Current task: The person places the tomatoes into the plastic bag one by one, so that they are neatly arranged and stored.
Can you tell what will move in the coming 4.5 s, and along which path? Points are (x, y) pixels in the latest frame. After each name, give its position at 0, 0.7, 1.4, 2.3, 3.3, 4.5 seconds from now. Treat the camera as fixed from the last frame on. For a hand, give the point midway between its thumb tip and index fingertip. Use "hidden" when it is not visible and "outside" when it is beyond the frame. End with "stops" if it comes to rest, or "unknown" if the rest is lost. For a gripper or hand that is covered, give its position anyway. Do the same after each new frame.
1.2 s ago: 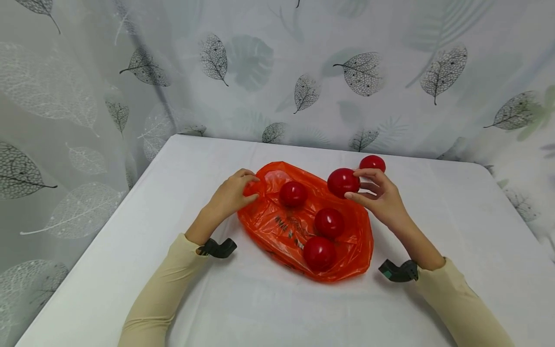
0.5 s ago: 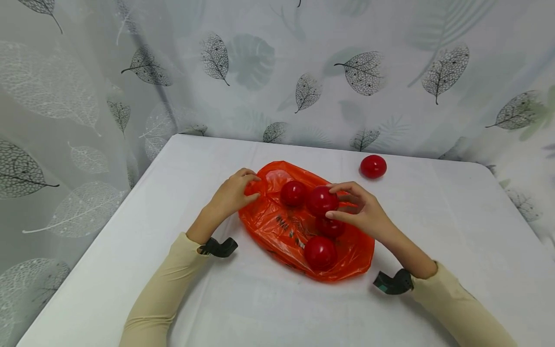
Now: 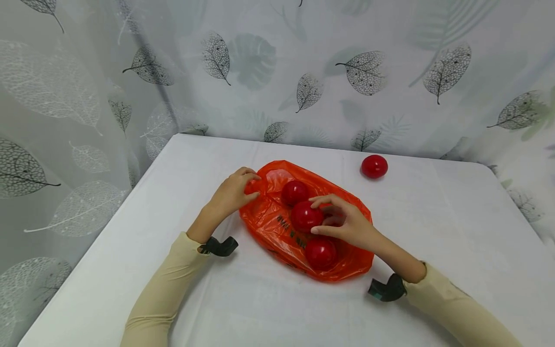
red tomato: (306, 216) (294, 233) (291, 238) stops
right hand: (316, 219) (300, 238) (295, 240) (314, 225) (352, 178) (380, 162)

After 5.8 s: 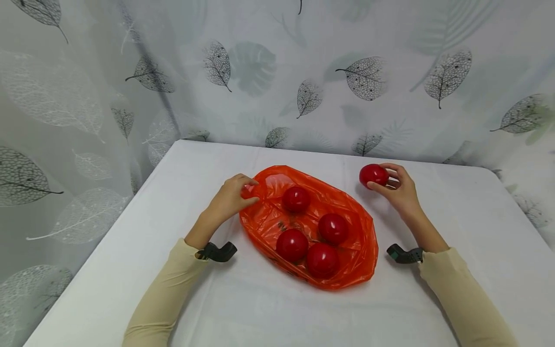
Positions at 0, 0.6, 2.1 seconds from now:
red tomato: (374, 176) (360, 179) (310, 213)
right hand: (379, 172) (367, 177) (313, 214)

